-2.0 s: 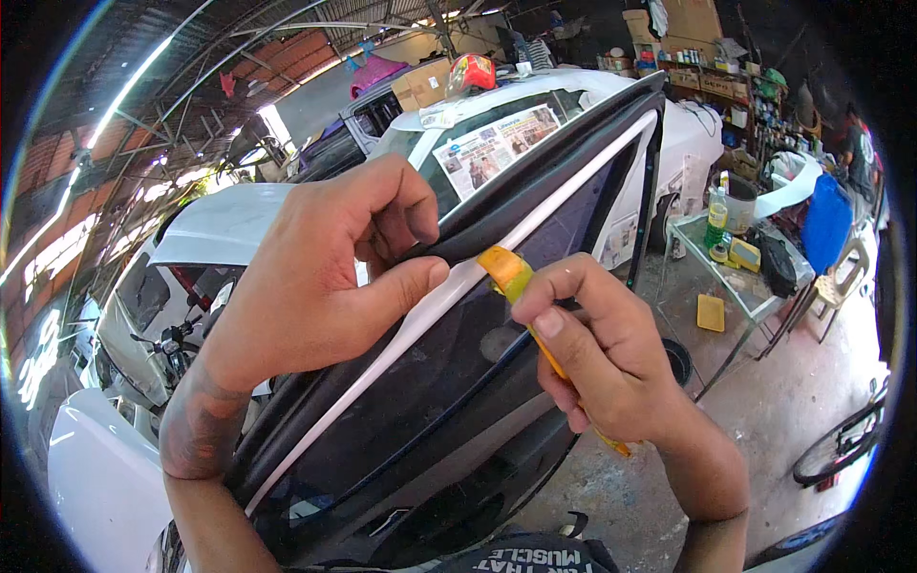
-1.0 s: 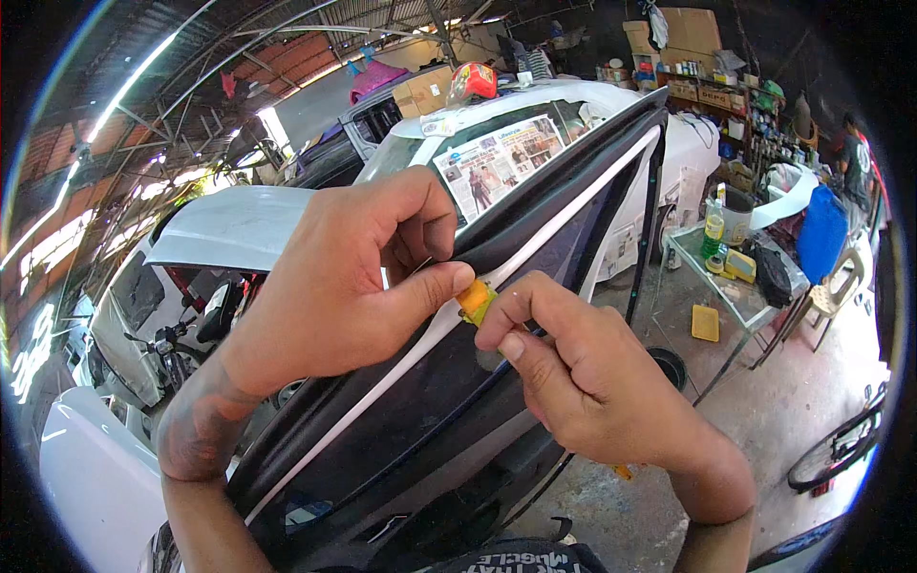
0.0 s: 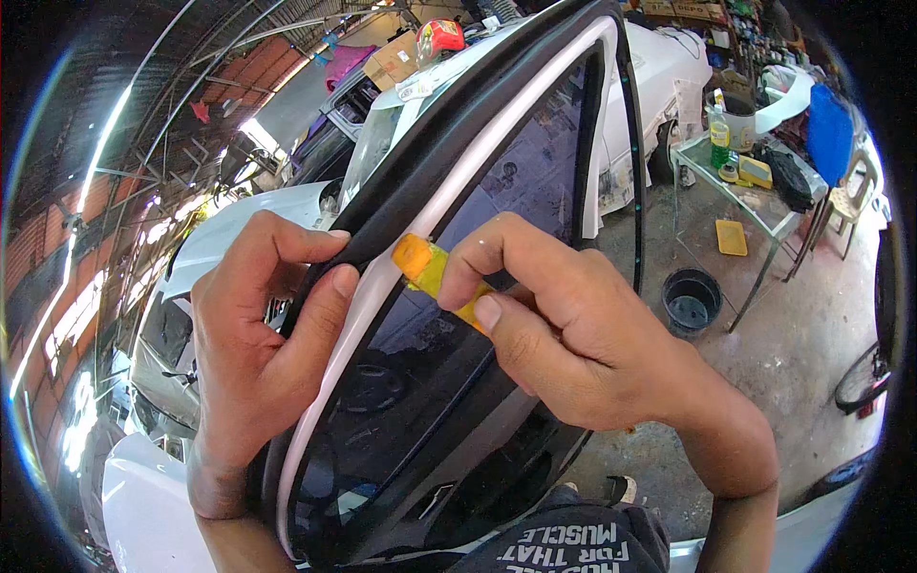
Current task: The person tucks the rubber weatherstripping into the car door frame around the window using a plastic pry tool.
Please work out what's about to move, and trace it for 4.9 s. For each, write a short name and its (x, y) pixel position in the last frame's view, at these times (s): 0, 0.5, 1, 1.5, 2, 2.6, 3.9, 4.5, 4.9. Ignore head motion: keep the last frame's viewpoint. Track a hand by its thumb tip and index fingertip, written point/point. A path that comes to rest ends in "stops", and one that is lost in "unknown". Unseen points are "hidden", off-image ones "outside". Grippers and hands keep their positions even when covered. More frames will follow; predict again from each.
yellow-orange plastic pry tool: (470, 309) (451, 299) (438, 298) (436, 307) (398, 286) (432, 329) (467, 392) (424, 347) (425, 346)
black rubber weatherstripping: (394, 201) (391, 212) (390, 215) (398, 217) (379, 220) (390, 207) (375, 233) (365, 246) (355, 259)
left hand: (342, 270)/(328, 251) (354, 266)/(343, 247) (360, 271)/(346, 250) (368, 279)/(350, 254) (338, 320)/(325, 284) (320, 291)/(332, 270) (337, 314)/(329, 265) (344, 339)/(328, 271) (314, 356)/(296, 329)
right hand: (491, 300)/(463, 288) (469, 301)/(459, 291) (463, 313)/(460, 301) (459, 318)/(452, 306) (449, 314)/(430, 293) (482, 363)/(454, 344) (482, 406)/(457, 384) (409, 364)/(397, 346) (414, 360)/(398, 336)

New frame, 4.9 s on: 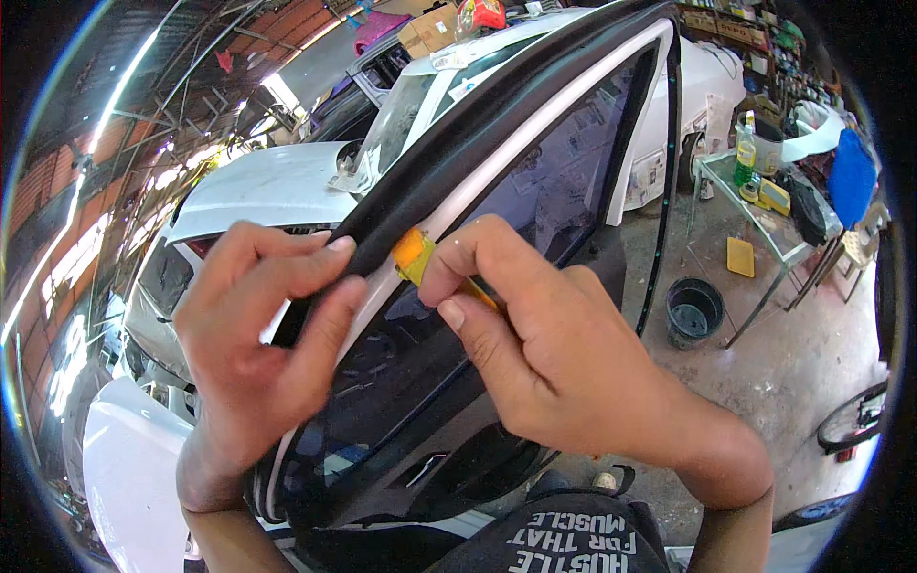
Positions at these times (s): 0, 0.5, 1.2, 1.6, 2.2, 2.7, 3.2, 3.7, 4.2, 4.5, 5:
yellow-orange plastic pry tool: (476, 291) (460, 323) (480, 326) (460, 302) (597, 370) (503, 354) (459, 321) (430, 293) (473, 337) (408, 145) (433, 160)
black rubber weatherstripping: (408, 193) (400, 214) (403, 216) (398, 214) (419, 149) (401, 135) (396, 156) (406, 127) (418, 108) (474, 108) (357, 278)
left hand: (346, 292)/(333, 259) (354, 272)/(347, 224) (372, 263)/(366, 226) (364, 261)/(358, 226) (335, 271)/(340, 225) (309, 250)/(291, 251) (318, 253)/(303, 242) (317, 254)/(293, 248) (314, 253)/(309, 219) (361, 262)/(352, 224) outside/(249, 545)
right hand: (460, 304)/(448, 276) (455, 343)/(443, 315) (487, 328)/(478, 309) (478, 305)/(468, 285) (592, 398)/(583, 369) (506, 374)/(504, 319) (462, 334)/(452, 282) (445, 316)/(452, 262) (483, 347)/(480, 285) (437, 234)/(418, 182) (433, 239)/(410, 182)

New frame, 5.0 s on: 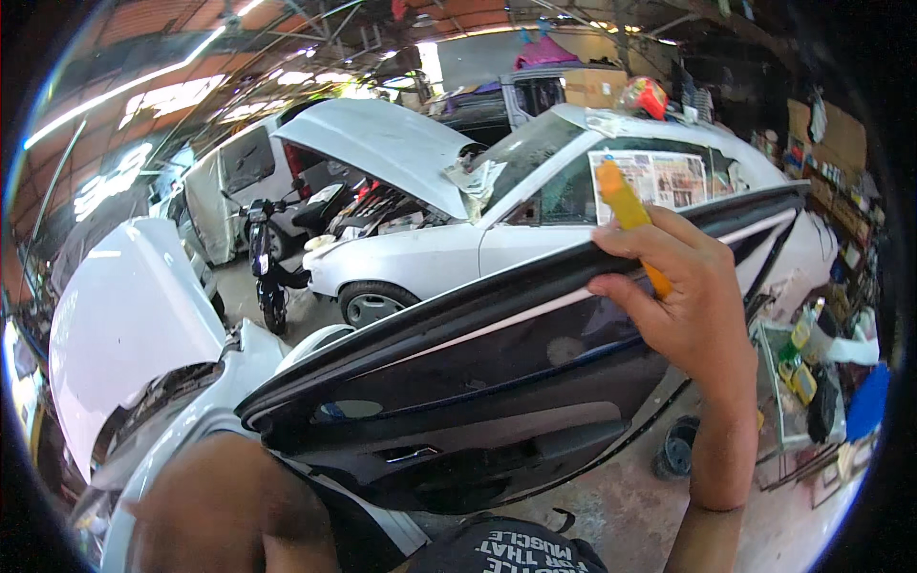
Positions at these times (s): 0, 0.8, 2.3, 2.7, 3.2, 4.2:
yellow-orange plastic pry tool: (640, 236) (656, 231) (490, 395) (486, 367) (492, 345) (499, 352)
black rubber weatherstripping: (537, 279) (554, 285) (551, 229) (569, 247) (588, 240) (596, 218)
left hand: (253, 506)/(282, 451) (460, 487)/(451, 374) (445, 295)/(435, 258) (461, 290)/(462, 268) (478, 321)/(462, 273) (513, 270)/(500, 249)
right hand: (609, 286)/(618, 240) (620, 283)/(632, 234) (498, 405)/(502, 382) (491, 376)/(496, 358) (497, 355)/(512, 353) (499, 372)/(521, 344)

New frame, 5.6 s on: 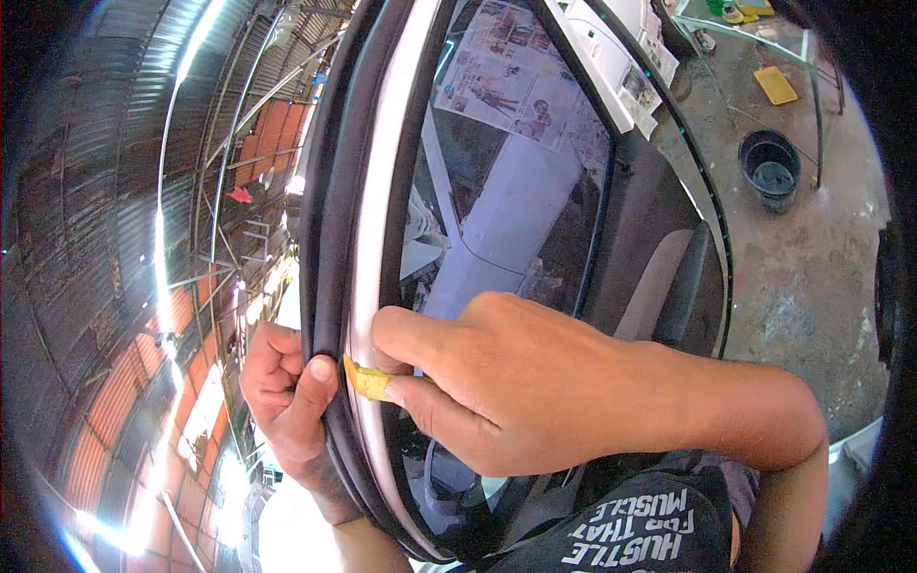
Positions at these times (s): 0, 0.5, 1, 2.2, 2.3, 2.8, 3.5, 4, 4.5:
yellow-orange plastic pry tool: (383, 385) (423, 390) (417, 267) (533, 236) (557, 336) (483, 486) (412, 481) (390, 471) (395, 468)
black rubber weatherstripping: (332, 215) (356, 227) (395, 315) (389, 326) (406, 342) (363, 328) (336, 308) (347, 293) (339, 272)
left hand: (318, 354)/(303, 353) (351, 355)/(334, 348) (432, 409)/(381, 333) (466, 480)/(390, 423) (459, 472)/(387, 433) (381, 454)/(342, 433) (350, 455)/(326, 444) (354, 459)/(331, 445) (362, 419)/(324, 411)
right hand: (409, 392)/(428, 368) (423, 397)/(425, 357) (425, 299)/(416, 260) (494, 330)/(509, 229) (526, 384)/(543, 314) (491, 500)/(476, 472) (429, 497)/(420, 471) (413, 494)/(422, 473) (434, 488)/(438, 464)

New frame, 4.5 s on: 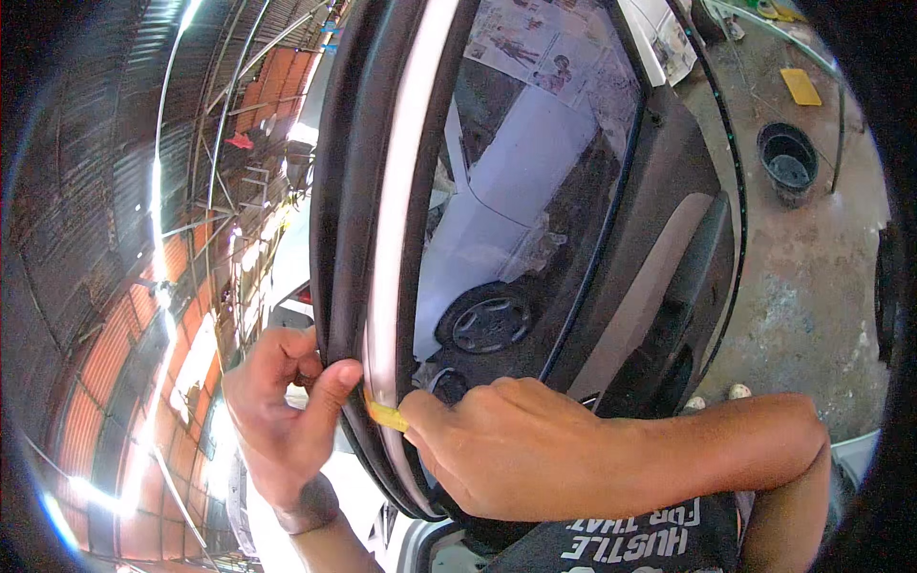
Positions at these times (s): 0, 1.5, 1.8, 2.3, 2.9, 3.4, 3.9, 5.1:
yellow-orange plastic pry tool: (394, 418) (413, 416) (396, 406) (381, 392) (385, 412) (363, 380) (478, 453) (397, 471)
black rubber weatherstripping: (344, 193) (348, 174) (342, 158) (340, 134) (325, 141) (318, 122) (314, 174) (270, 250)
left hand: (359, 361)/(316, 351) (353, 342)/(310, 313) (347, 344)/(313, 314) (364, 363)/(297, 319) (331, 328)/(299, 301) (326, 319)/(296, 306) (350, 372)/(282, 328) (346, 454)/(322, 437)
right hand: (437, 442)/(441, 415) (437, 439)/(454, 413) (422, 430)/(437, 400) (402, 415)/(428, 398) (441, 441)/(435, 395) (393, 408)/(405, 379) (497, 467)/(493, 452) (433, 495)/(443, 475)

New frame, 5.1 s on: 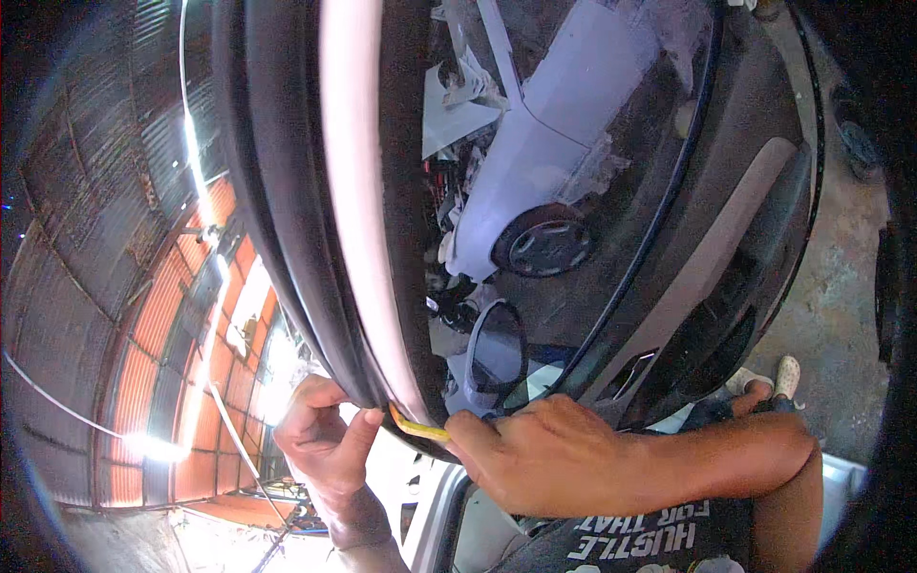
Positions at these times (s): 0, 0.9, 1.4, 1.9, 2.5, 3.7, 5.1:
yellow-orange plastic pry tool: (430, 433) (427, 435) (493, 446) (431, 442) (419, 427) (402, 429) (382, 415)
black rubber weatherstripping: (284, 186) (299, 156) (341, 166) (314, 167) (321, 152) (202, 117) (182, 70)
left hand: (376, 410)/(351, 390) (378, 388)/(347, 369) (426, 408)/(365, 400) (388, 401)/(359, 403) (385, 407)/(353, 395) (415, 413)/(336, 372) (371, 412)/(331, 362)
right hand: (466, 462)/(480, 440) (461, 471)/(465, 438) (495, 464)/(504, 443) (458, 493)/(460, 468) (445, 473)/(457, 454) (451, 481)/(455, 478) (432, 468)/(435, 462)

